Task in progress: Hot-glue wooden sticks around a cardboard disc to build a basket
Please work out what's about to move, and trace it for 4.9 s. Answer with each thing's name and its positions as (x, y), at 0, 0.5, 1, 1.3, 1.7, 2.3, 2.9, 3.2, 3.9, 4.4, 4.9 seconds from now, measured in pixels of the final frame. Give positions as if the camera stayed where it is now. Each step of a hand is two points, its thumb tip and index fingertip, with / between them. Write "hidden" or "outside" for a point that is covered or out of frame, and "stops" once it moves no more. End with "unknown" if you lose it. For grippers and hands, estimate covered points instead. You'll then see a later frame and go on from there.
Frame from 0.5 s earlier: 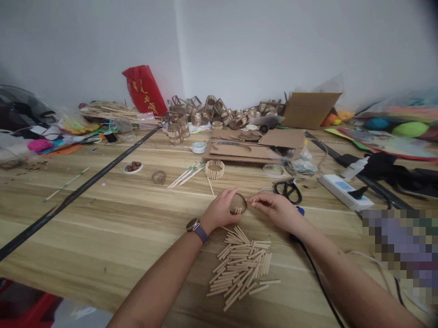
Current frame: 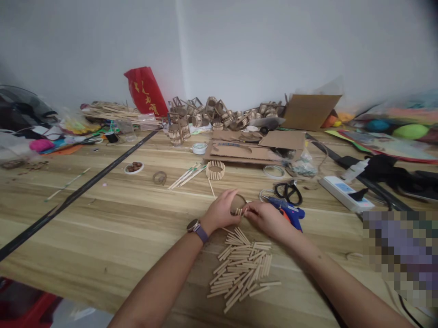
blue hot glue gun: (292, 212) (292, 212) (292, 212) (292, 212) (292, 212) (292, 212) (291, 212) (291, 212) (291, 216) (280, 221) (278, 222)
right hand: (246, 212)/(242, 217) (244, 211)/(243, 216) (245, 210)/(244, 214) (245, 210)/(245, 213) (245, 210)/(246, 213) (245, 210)/(246, 213) (267, 206)/(274, 212) (282, 218)/(301, 232) (277, 221)/(280, 229) (267, 229)/(264, 227) (265, 228)/(262, 228)

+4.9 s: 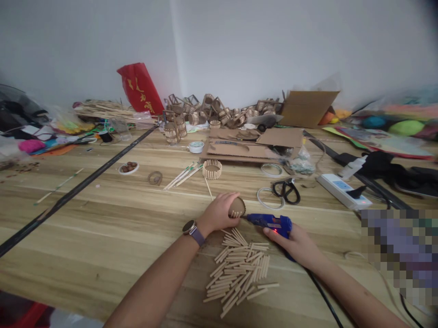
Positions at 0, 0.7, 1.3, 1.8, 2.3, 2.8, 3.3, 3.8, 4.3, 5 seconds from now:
blue hot glue gun: (276, 224) (275, 224) (275, 224) (275, 223) (277, 222) (277, 223) (278, 223) (293, 213) (295, 214) (297, 215)
short wooden stick: hidden hidden hidden hidden hidden hidden hidden hidden (260, 244) (258, 232)
right hand: (263, 228)/(260, 228) (262, 228)/(257, 227) (262, 227)/(256, 224) (262, 228)/(257, 224) (264, 226)/(260, 225) (264, 226)/(260, 226) (264, 226)/(261, 226) (278, 213)/(277, 219) unknown

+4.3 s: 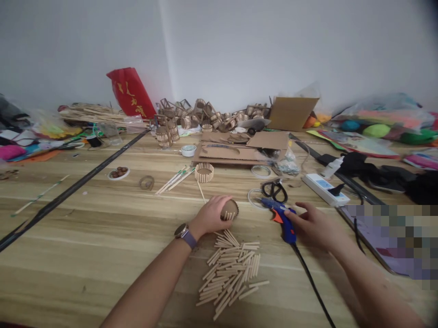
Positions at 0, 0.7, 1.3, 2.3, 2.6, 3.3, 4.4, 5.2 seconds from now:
short wooden stick: (251, 243) (249, 231) (247, 221) (236, 214) stops

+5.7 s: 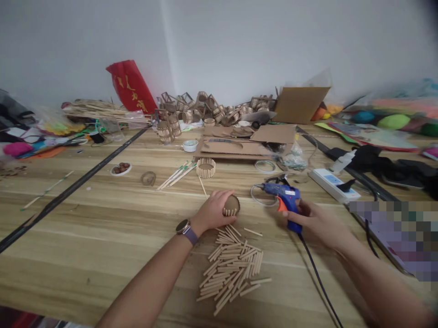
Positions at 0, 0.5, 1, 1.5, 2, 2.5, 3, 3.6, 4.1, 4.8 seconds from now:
blue hot glue gun: (284, 210) (279, 211) (272, 219) (270, 220) (270, 220) (270, 219) (270, 219) (270, 220) (287, 207) (288, 210)

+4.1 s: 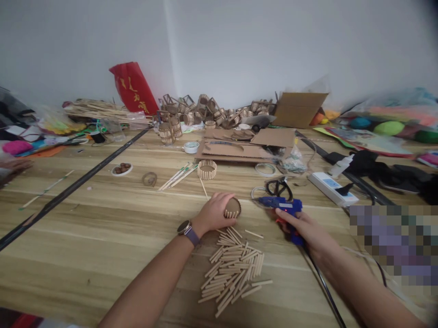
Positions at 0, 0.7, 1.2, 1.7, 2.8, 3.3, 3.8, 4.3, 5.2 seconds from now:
blue hot glue gun: (287, 209) (288, 212) (290, 212) (290, 212) (290, 212) (290, 212) (290, 212) (289, 212) (277, 218)
short wooden stick: (254, 234) (254, 234) (249, 232) (242, 214) (239, 213) stops
left hand: (234, 221)/(236, 196) (234, 222)/(236, 196) (235, 222)/(237, 196) (234, 222)/(237, 197) (234, 222)/(237, 197) (234, 222)/(238, 198) (236, 225)/(239, 196) (236, 223)/(234, 185) (233, 220)/(234, 191)
right hand: (274, 209)/(278, 221) (282, 212)/(280, 211) (257, 231)/(249, 231) (247, 214)/(244, 218) (241, 213)/(238, 217) (241, 213)/(238, 217) (261, 204)/(264, 208) (283, 218)/(299, 229) (264, 225)/(260, 221)

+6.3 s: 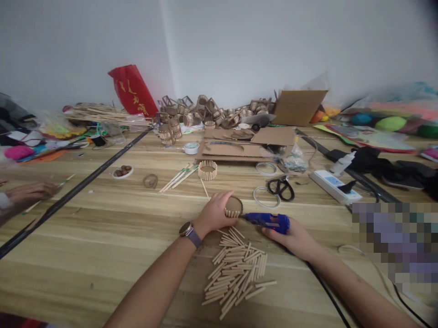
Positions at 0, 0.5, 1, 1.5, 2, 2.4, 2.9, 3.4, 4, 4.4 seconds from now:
blue hot glue gun: (274, 222) (274, 222) (273, 223) (297, 204) (293, 212) (297, 213) stops
right hand: (261, 229)/(259, 230) (261, 229)/(258, 228) (261, 229)/(258, 229) (283, 203)/(284, 208) (295, 205)/(303, 208) (243, 229)/(233, 228) (249, 231)/(239, 229) (248, 230)/(240, 227) (255, 221)/(249, 219) (258, 221)/(250, 216)

